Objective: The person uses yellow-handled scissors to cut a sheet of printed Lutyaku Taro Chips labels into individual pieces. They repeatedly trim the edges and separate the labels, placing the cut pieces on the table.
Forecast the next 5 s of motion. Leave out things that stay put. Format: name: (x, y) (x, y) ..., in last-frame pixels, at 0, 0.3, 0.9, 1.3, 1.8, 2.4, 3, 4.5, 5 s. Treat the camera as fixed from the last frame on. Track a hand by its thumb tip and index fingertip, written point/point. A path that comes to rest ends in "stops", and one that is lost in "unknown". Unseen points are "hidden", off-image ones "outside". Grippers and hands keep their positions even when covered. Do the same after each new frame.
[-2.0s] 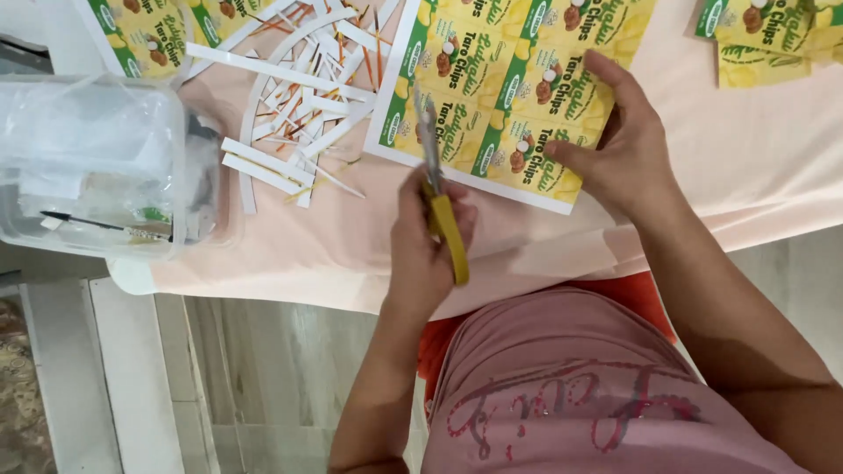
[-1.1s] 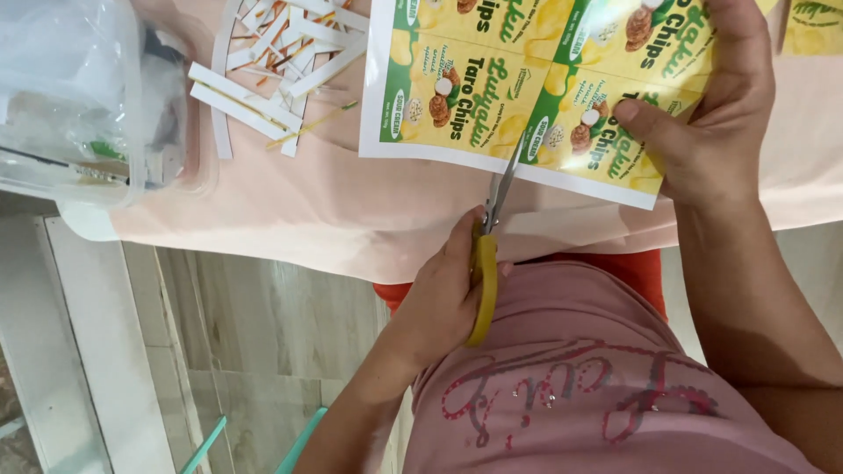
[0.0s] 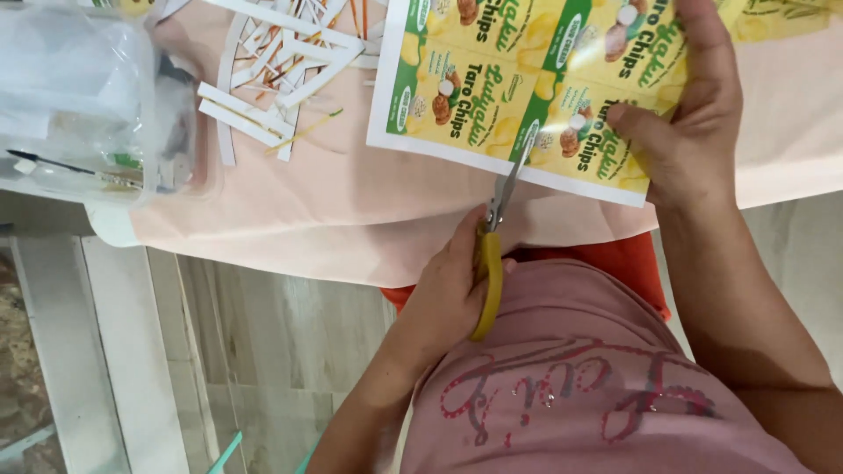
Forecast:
yellow-handled scissors: (490, 237) (485, 247) (487, 246) (481, 239) (475, 237) (476, 237) (477, 235) (474, 227) (474, 225)
sheet of taro chips labels: (560, 82) (549, 89) (549, 88) (540, 84) (533, 86) (539, 82) (539, 81) (517, 107) (517, 104)
left hand: (510, 262)/(489, 211) (506, 270)/(489, 221) (502, 276)/(479, 212) (499, 271)/(473, 198) (493, 265)/(473, 205) (492, 264)/(477, 211) (493, 263)/(480, 218) (496, 250)/(478, 254) (492, 252)/(484, 236)
right hand: (607, 108)/outside (572, 128)/(620, 37) (596, 118)/(672, 2) (604, 104)/outside (594, 107)/outside (578, 112)/(647, 2) (566, 116)/(624, 15) (537, 168)/(570, 79) (535, 167)/(566, 78)

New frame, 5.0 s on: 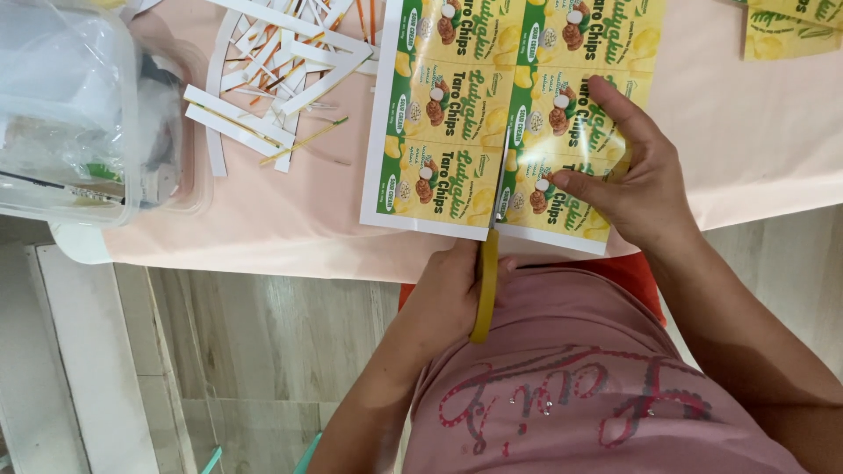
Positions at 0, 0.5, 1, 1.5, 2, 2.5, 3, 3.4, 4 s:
yellow-handled scissors: (493, 237) (499, 246) (498, 231) (501, 201) (499, 208) (501, 199) (501, 202) (499, 194) (499, 185)
sheet of taro chips labels: (540, 112) (541, 115) (555, 106) (549, 95) (549, 105) (547, 112) stops
left hand: (513, 266)/(502, 248) (522, 270)/(507, 281) (528, 261)/(498, 178) (524, 227)/(511, 190) (521, 235)/(501, 182) (528, 225)/(509, 178) (522, 229)/(507, 183) (520, 227)/(496, 175) (532, 209)/(527, 199)
right hand: (557, 178)/(593, 87) (564, 106)/(591, 26) (583, 99)/(646, 6) (566, 95)/(609, 1) (569, 109)/(608, 17) (563, 120)/(600, 31) (564, 132)/(597, 45) (559, 137)/(589, 47) (560, 148)/(589, 58)

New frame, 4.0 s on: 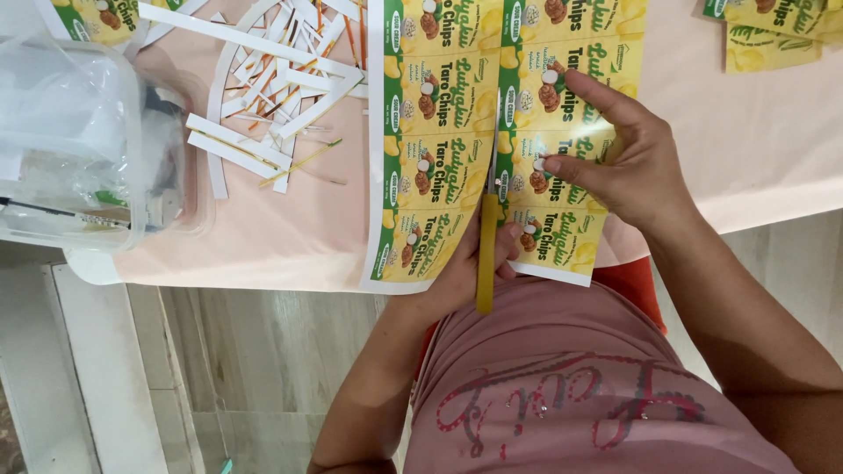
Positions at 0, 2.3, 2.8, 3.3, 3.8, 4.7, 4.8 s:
yellow-handled scissors: (490, 203) (509, 186) (500, 182) (510, 163) (505, 169) (502, 159) (501, 158)
sheet of taro chips labels: (533, 132) hidden hidden (563, 86) (570, 92) (562, 107) (562, 106)
left hand: (522, 226)/(519, 214) (503, 202)/(482, 127) (516, 214)/(495, 129) (530, 191)/(515, 115) (512, 209)/(503, 129) (515, 194)/(500, 136) (514, 197)/(498, 130)

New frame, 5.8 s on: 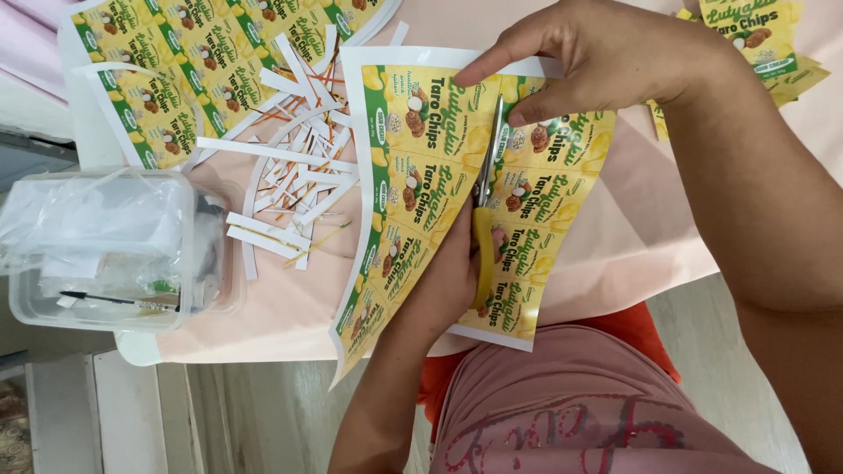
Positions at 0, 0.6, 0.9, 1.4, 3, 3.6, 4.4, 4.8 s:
yellow-handled scissors: (482, 208) (483, 198) (483, 196) (483, 180) (330, 188) (385, 181) (462, 214) (468, 208)
sheet of taro chips labels: (514, 184) (514, 182) (516, 180) (518, 176) (483, 100) (558, 81) (626, 76) (615, 91)
left hand: (504, 230)/(475, 167) (507, 222)/(478, 155) (502, 222)/(480, 159) (504, 206)/(485, 144) (384, 184)/(336, 162) (429, 184)/(386, 144) (492, 230)/(435, 172) (498, 225)/(439, 164)
right hand: (514, 122)/(457, 84) (510, 124)/(443, 62) (510, 125)/(443, 63) (507, 116)/(443, 53) (642, 55)/(634, 1) (484, 174)/(486, 155) (502, 101)/(527, 72) (489, 118)/(512, 91)

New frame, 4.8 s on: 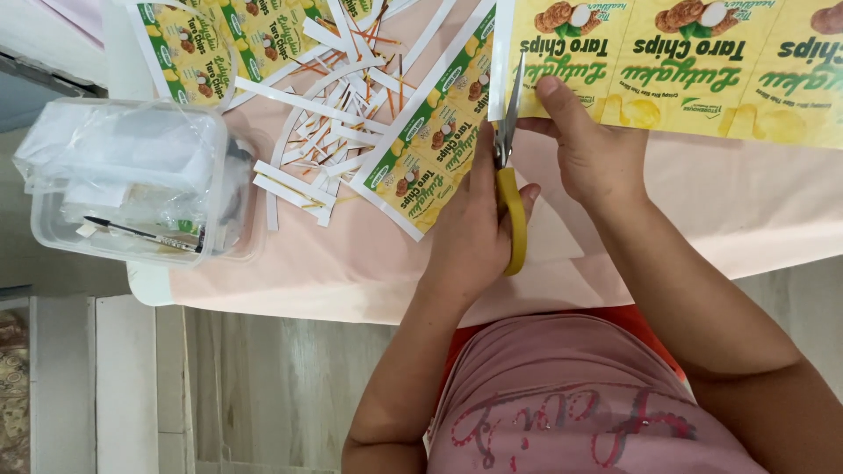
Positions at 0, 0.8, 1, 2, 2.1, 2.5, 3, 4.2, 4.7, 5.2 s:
yellow-handled scissors: (506, 171) (506, 170) (508, 169) (498, 161) (499, 161) (500, 161) (501, 158) (387, 121) (394, 134) (476, 196)
sheet of taro chips labels: (678, 59) (706, 54) (705, 55) (691, 68) (692, 69) (691, 72) (695, 89) (608, 22) (432, 43) (481, 80)
left hand: (535, 191)/(483, 124) (533, 193)/(488, 126) (533, 193)/(492, 126) (530, 172)/(504, 162) (532, 173)/(502, 158) (532, 177)/(499, 153) (527, 174)/(470, 104) (422, 123)/(399, 94) (440, 121)/(395, 114) (510, 200)/(499, 181)
right hand: (544, 76)/(567, 55) (547, 80)/(569, 61) (548, 81)/(567, 65) (520, 105)/(542, 86) (517, 108)/(543, 89) (520, 108)/(541, 94) (522, 120)/(530, 100) (553, 155)/(530, 111) (582, 85)/(597, 18) (576, 91)/(600, 87)

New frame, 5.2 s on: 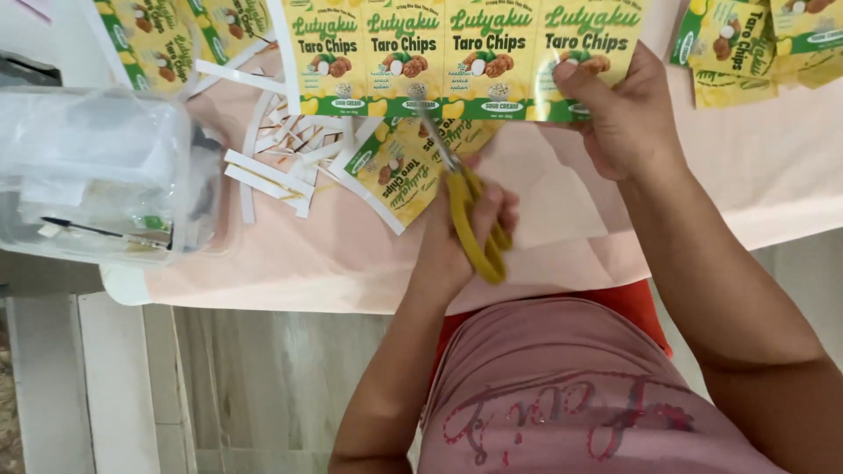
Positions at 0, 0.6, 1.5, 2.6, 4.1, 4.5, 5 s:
yellow-handled scissors: (458, 182) (518, 244) (517, 241) (518, 238) (517, 240) (516, 229) (518, 230)
sheet of taro chips labels: (461, 55) (472, 88) (460, 124) (462, 121) (457, 151) (451, 159) (454, 162)
left hand: (494, 185)/(483, 165) (539, 263)/(520, 225) (536, 260)/(505, 217) (539, 257)/(511, 216) (537, 259)/(510, 212) (537, 251)/(519, 245) (537, 254)/(525, 234)
right hand: (563, 65)/(588, 60) (557, 98)/(574, 83) (531, 164)/(551, 127) (532, 161)/(549, 123) (535, 168)/(546, 106) (533, 174)/(546, 103) (533, 177)/(547, 106)

